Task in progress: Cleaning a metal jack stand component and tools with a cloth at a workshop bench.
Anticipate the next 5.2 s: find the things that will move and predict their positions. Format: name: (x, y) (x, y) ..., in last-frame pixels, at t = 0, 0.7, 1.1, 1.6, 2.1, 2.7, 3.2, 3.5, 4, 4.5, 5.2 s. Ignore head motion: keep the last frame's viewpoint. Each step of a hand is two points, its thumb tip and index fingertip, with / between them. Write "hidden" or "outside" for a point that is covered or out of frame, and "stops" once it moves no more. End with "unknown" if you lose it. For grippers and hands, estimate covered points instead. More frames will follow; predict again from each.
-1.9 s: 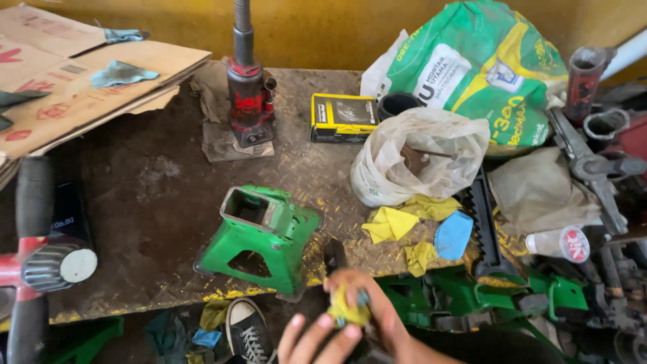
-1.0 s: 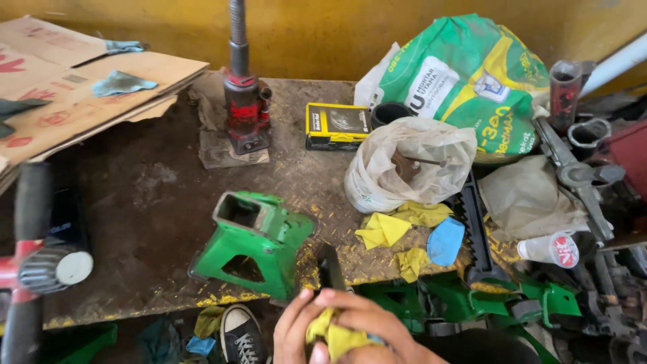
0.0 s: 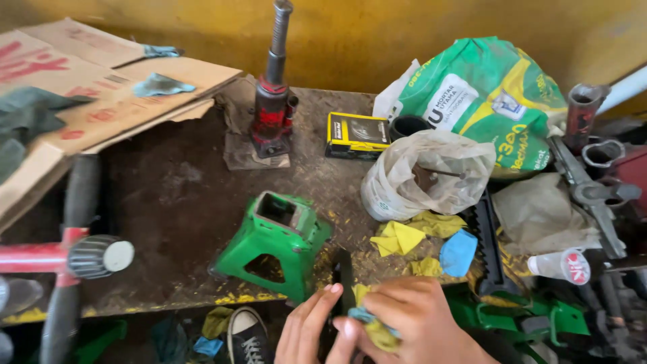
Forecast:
black toothed jack stand ratchet bar: (345, 298) (363, 317) (363, 322) (361, 314) (355, 306) (357, 321) (360, 315) (353, 317) (360, 325) (330, 311) (293, 288)
yellow and blue cloth bundle: (374, 321) (360, 257) (362, 266) (416, 243) (430, 245) (377, 333) (363, 308) (369, 296) (353, 301) (342, 279) (359, 287)
left hand: (350, 320)/(332, 291) outside/(407, 363) outside outside/(408, 361) (357, 357)/(360, 308) (359, 337)/(351, 296) (369, 345)/(357, 310) (363, 331)/(342, 299) (367, 344)/(352, 311) (347, 311)/(331, 273) (212, 290)/(260, 228)
right hand: (356, 331)/(368, 309) (356, 261)/(366, 241) (349, 268)/(354, 268) (415, 254)/(405, 248) (426, 261)/(439, 250) (386, 316)/(349, 303) (385, 286)/(358, 300) (361, 286)/(367, 281) (362, 289)/(333, 286) (350, 269)/(340, 272) (366, 268)/(347, 288)

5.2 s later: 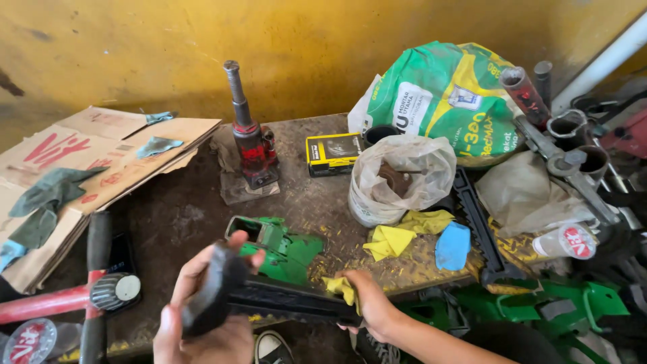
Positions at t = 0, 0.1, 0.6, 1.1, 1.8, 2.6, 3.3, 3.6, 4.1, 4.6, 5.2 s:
black toothed jack stand ratchet bar: (265, 298) (250, 301) (235, 306) (211, 305) (213, 313) (228, 321) (231, 340) (230, 333) (218, 324) (222, 311) (224, 306)
yellow and blue cloth bundle: (343, 290) (345, 291) (344, 293) (334, 270) (319, 318) (328, 292) (326, 315) (323, 314) (320, 274) (316, 309) (327, 319)
left hand: (165, 303)/(213, 250) (164, 310)/(206, 243) (155, 278)/(179, 246) (132, 277)/(149, 262) (122, 313)/(143, 307) (190, 315)/(193, 310) (225, 342)/(225, 328) (223, 333)/(222, 324) (166, 325)/(179, 320) (165, 281)/(189, 280) (153, 298)/(203, 275)
right hand: (346, 272)/(333, 293) (355, 270)/(338, 277) (339, 284)/(341, 287) (337, 254)/(330, 252) (317, 276)/(326, 294) (313, 270)/(318, 278) (308, 276)/(319, 295) (306, 275)/(310, 292) (316, 265)/(317, 271) (294, 333)/(300, 293) (305, 348)/(323, 307)

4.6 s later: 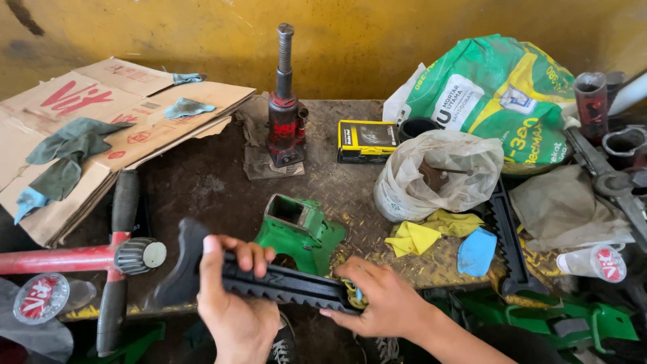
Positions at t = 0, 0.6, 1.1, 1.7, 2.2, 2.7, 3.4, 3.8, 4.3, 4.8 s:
black toothed jack stand ratchet bar: (261, 283) (263, 278) (260, 266) (264, 259) (284, 261) (277, 256) (290, 257) (283, 262) (291, 264) (312, 262)
yellow and blue cloth bundle: (354, 293) (363, 305) (357, 301) (345, 312) (347, 316) (340, 318) (353, 314) (354, 298) (354, 306) (360, 308)
left hand: (208, 245)/(231, 247) (196, 262)/(245, 244) (206, 238)/(240, 236) (236, 238)/(255, 229) (283, 257)/(286, 244) (266, 246)/(277, 239) (279, 248)/(292, 244) (271, 252)/(284, 244) (261, 264)/(297, 241) (296, 267)/(318, 254)
right hand: (328, 315)/(338, 275) (339, 331)/(359, 292) (348, 298)/(334, 281) (342, 309)/(328, 272) (336, 321)/(346, 268) (332, 344)/(318, 289) (365, 328)/(339, 297) (356, 318)/(337, 275) (342, 317)/(343, 297) (352, 310)/(340, 294)

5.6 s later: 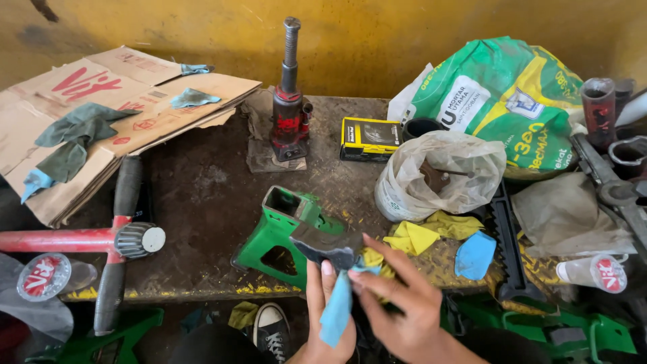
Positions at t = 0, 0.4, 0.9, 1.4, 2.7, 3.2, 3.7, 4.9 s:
black toothed jack stand ratchet bar: (332, 258) (346, 270) (368, 272) (381, 251) (430, 266) (426, 255) (386, 258) (428, 252)
yellow and blue cloth bundle: (351, 288) (376, 292) (403, 283) (417, 263) (436, 220) (433, 214) (409, 229) (431, 217)
left hand: (327, 273)/(330, 245) (337, 284)/(322, 258) (349, 275)/(342, 241) (369, 251)/(374, 219) (436, 305)/(402, 213) (441, 265)/(410, 212) (403, 260)/(398, 237) (437, 270)/(435, 228)
right hand: (359, 282)/(356, 270) (364, 299)/(373, 269) (378, 301)/(396, 260) (387, 291)/(402, 239) (440, 214)/(425, 202) (432, 213)/(419, 198) (400, 245)/(406, 232) (426, 212)/(414, 204)

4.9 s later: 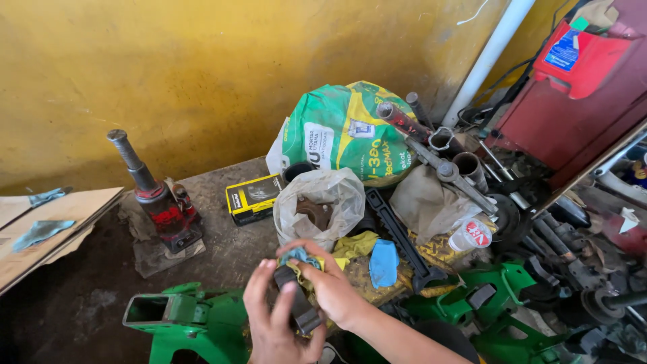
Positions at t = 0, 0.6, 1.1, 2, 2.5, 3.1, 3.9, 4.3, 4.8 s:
black toothed jack stand ratchet bar: (298, 301) (291, 316) (302, 319) (293, 311) (298, 317) (289, 312) (276, 312) (259, 324) (303, 333)
yellow and blue cloth bundle: (301, 263) (302, 280) (314, 276) hidden hidden (295, 280) (286, 285) (282, 319) (300, 273)
left hand: (319, 311)/(288, 281) (321, 337)/(267, 304) (328, 340)/(282, 282) (320, 329)/(285, 280) (332, 336)/(293, 286) (323, 330)/(280, 280) (313, 329)/(264, 279) (284, 355)/(253, 291) outside/(303, 297)
right hand: (294, 261)/(284, 257) (282, 273)/(270, 262) (291, 263)/(296, 273) (303, 257)/(287, 264) (304, 255)/(284, 280) (295, 259)/(272, 273) (296, 280)/(270, 260) (289, 337)/(275, 295) (311, 275)/(286, 282)

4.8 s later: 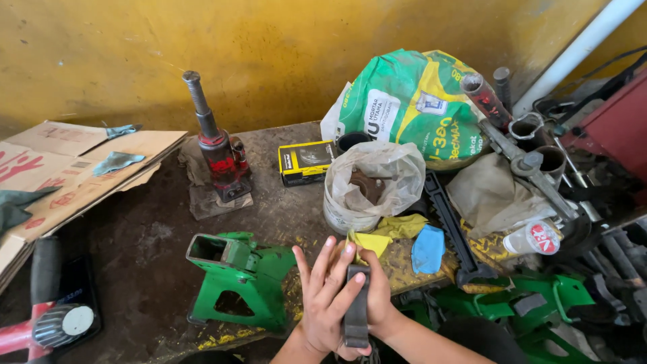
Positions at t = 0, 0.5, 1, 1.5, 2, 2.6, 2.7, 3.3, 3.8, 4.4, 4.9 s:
black toothed jack stand ratchet bar: (357, 306) (361, 300) (351, 286) (334, 284) (345, 290) (299, 312) (271, 322) (267, 328) (311, 321) (330, 309) (343, 259)
yellow and blue cloth bundle: (354, 248) (365, 246) (350, 242) hidden hidden (326, 259) (326, 246) (334, 270) (350, 236) (342, 278) (355, 309)
left hand: (369, 346)/(361, 272) (373, 340)/(366, 278) (367, 306)/(356, 269) (350, 285)/(338, 267) (368, 286)/(351, 255) (327, 303)/(325, 279) (280, 340)/(296, 283) outside/(283, 296) (335, 314)/(330, 282) (356, 296)/(346, 278) (369, 282)/(361, 251)
right hand: (365, 252)/(339, 253) (369, 236)/(349, 252) (378, 223)/(348, 241) (334, 263)/(321, 254) (361, 274)/(354, 258) (337, 272)/(337, 264) (339, 256)/(336, 247) (330, 243)/(346, 262) (359, 236)/(356, 244) (338, 275)/(327, 255) (340, 297)/(343, 304)

